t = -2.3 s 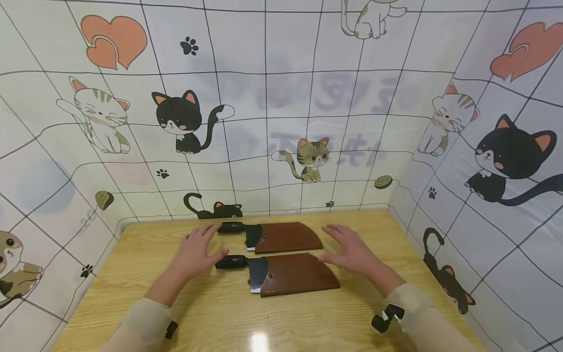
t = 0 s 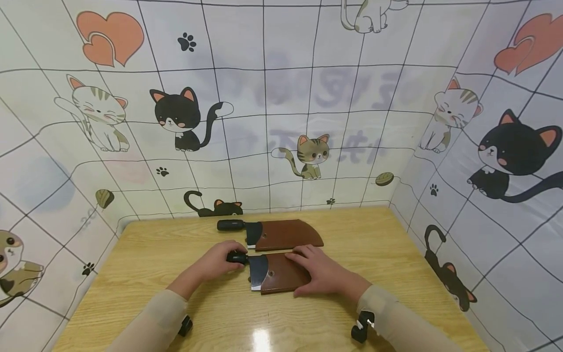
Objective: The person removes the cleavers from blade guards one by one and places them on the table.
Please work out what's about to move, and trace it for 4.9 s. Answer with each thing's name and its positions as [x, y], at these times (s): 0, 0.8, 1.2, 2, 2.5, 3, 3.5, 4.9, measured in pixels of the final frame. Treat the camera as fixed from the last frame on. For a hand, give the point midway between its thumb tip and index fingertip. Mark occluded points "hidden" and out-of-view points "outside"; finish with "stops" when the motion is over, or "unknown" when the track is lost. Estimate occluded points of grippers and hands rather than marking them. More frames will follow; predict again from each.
cleaver with black handle: [259, 269] [260, 268] [260, 266] [260, 266] [255, 263] [254, 263] [253, 264] [248, 265]
brown leather blade guard: [295, 273] [296, 270] [297, 268] [297, 268] [304, 265] stops
left hand: [248, 260] [248, 260] [249, 258] [249, 258] [240, 255] [241, 252] [241, 253] [234, 253]
right hand: [292, 276] [296, 269] [297, 268] [297, 268] [305, 265] [303, 266] [303, 265] [308, 267]

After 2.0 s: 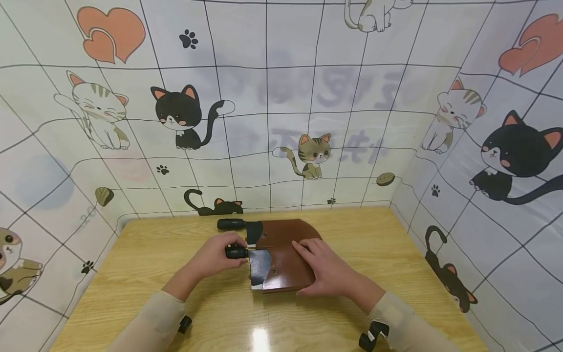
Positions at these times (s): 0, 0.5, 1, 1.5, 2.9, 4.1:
cleaver with black handle: [260, 265] [255, 262] [254, 262] [254, 263] [248, 264] [243, 265]
brown leather blade guard: [297, 268] [304, 265] [303, 265] [303, 264] [307, 264] [311, 265]
left hand: [249, 257] [241, 254] [241, 251] [241, 252] [234, 252] [228, 254]
right hand: [298, 267] [305, 264] [303, 265] [303, 264] [308, 266] [312, 267]

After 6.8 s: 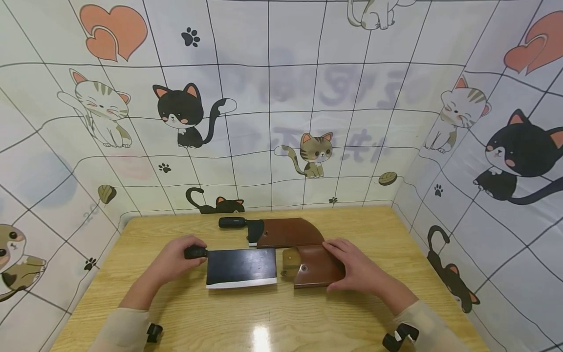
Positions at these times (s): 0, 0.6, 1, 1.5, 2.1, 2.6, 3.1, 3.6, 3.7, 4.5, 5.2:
brown leather blade guard: [328, 266] [332, 269] [331, 272] [332, 273] [330, 272] [327, 271] [317, 273] stops
left hand: [209, 255] [204, 259] [203, 261] [203, 263] [203, 264] [203, 264] [210, 253] [221, 242] [223, 241] [241, 225] [246, 222]
right hand: [328, 267] [332, 267] [331, 268] [330, 270] [330, 270] [330, 267] [326, 256] [314, 246] [313, 244] [297, 234] [282, 230]

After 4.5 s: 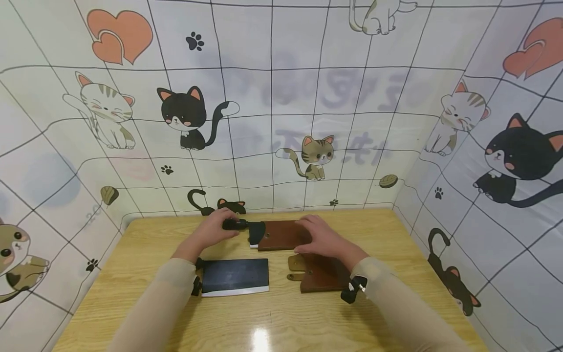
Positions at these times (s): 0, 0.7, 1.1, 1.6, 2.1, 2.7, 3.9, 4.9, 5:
right hand: [298, 236] [284, 232] [275, 234] [272, 236] [272, 235] [273, 234] stops

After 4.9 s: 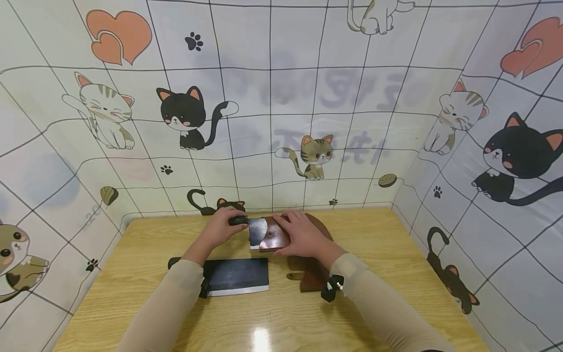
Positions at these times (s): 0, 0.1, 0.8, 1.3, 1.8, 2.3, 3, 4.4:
brown leather blade guard: [287, 233] [287, 233] [290, 232] [293, 232] [294, 232] [297, 232] [299, 231] [306, 231]
left hand: [251, 221] [251, 222] [248, 222] [247, 221] [247, 219] [244, 221] [243, 219] [235, 220]
right hand: [277, 234] [277, 234] [281, 234] [284, 234] [285, 233] [288, 233] [289, 232] [296, 231]

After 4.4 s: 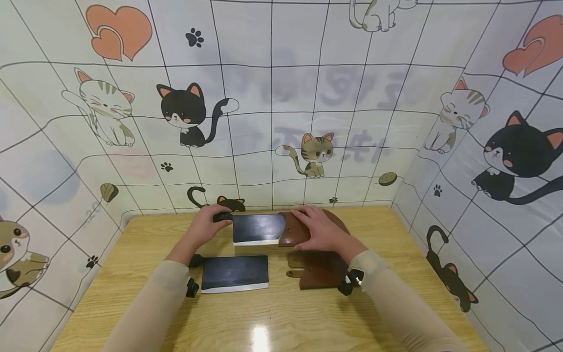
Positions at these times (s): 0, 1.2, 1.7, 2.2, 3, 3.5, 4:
cleaver with black handle: [247, 228] [237, 229] [229, 229] [223, 229] [217, 230] [221, 233] [222, 235]
brown leather blade guard: [306, 229] [314, 228] [319, 227] [323, 227] [326, 225] [322, 228] [322, 231]
left hand: [235, 217] [223, 218] [216, 219] [209, 218] [203, 220] [208, 223] [209, 225]
right hand: [296, 229] [305, 229] [310, 228] [315, 227] [317, 226] [314, 229] [313, 231]

